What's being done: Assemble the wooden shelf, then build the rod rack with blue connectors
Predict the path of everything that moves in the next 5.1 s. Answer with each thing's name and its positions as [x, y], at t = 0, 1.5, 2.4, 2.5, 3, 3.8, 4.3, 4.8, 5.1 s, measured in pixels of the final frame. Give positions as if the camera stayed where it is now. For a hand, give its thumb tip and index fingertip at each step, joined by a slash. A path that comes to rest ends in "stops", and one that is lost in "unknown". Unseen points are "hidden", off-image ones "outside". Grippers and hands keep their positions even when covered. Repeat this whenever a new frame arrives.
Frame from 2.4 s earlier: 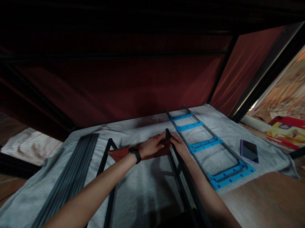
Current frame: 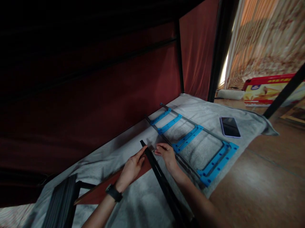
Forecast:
wooden shelf with black metal frame: [117, 184] [114, 185] [114, 185] [114, 186] [113, 186] [111, 186] [110, 187] [112, 186] [113, 186]
left hand: [144, 157]/[147, 146] [144, 158]/[146, 151] [143, 158]/[147, 146] [143, 158]/[146, 147] [144, 159]/[147, 147] [144, 158]/[147, 146] [142, 159]/[146, 154] stops
right hand: [157, 146]/[157, 146] [149, 149]/[150, 154] [150, 149]/[151, 154] [150, 149]/[150, 152] [148, 149]/[150, 154] [148, 150]/[152, 157] [147, 151]/[152, 158] [150, 150]/[150, 154] [148, 151]/[149, 155]

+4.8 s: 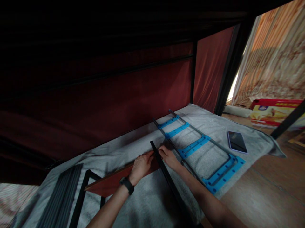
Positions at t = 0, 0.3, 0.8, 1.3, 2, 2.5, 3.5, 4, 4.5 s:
left hand: [152, 157]/[154, 153] [152, 157]/[154, 154] [152, 158]/[154, 155] [152, 158]/[154, 155] [152, 157]/[154, 155] [152, 157]/[153, 155] [152, 157]/[153, 156] [152, 157]/[154, 155] [69, 189]/[71, 188]

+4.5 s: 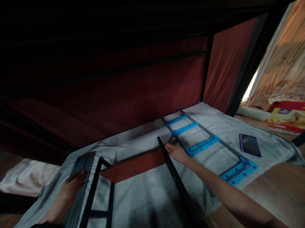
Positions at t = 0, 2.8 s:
left hand: [86, 170]/[88, 170] [107, 177]/[107, 173]

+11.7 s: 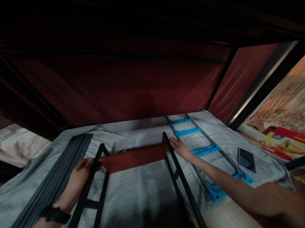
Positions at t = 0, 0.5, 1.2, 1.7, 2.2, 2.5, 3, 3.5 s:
wooden shelf with black metal frame: [135, 158] [135, 159] [134, 159] [134, 160] [128, 131] [125, 106] [128, 146] [121, 167]
right hand: [170, 142]/[172, 146] [168, 142]/[172, 145] [168, 141]/[172, 145] [166, 140]/[166, 145] [177, 110]/[177, 114] [206, 85]/[191, 96] [209, 132]/[194, 130] [215, 154]/[197, 149]

